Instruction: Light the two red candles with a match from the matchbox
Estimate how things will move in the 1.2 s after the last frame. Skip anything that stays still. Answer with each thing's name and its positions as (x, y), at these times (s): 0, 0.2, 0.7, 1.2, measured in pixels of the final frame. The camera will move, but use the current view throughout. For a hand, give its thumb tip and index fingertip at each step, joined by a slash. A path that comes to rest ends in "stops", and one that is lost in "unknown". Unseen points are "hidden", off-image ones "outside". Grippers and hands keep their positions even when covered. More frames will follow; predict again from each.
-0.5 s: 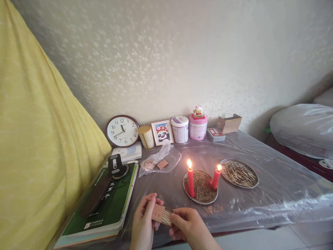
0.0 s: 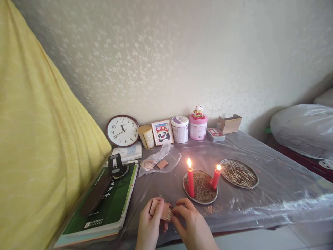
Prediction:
small brown matchbox: (163, 211) (164, 212) (164, 211) (156, 206)
left hand: (164, 201)/(165, 204) (165, 201)/(166, 206) (165, 201)/(166, 204) (155, 196)/(157, 202)
right hand: (176, 215)/(172, 219) (176, 211)/(172, 218) (178, 213)/(173, 219) (182, 204)/(179, 211)

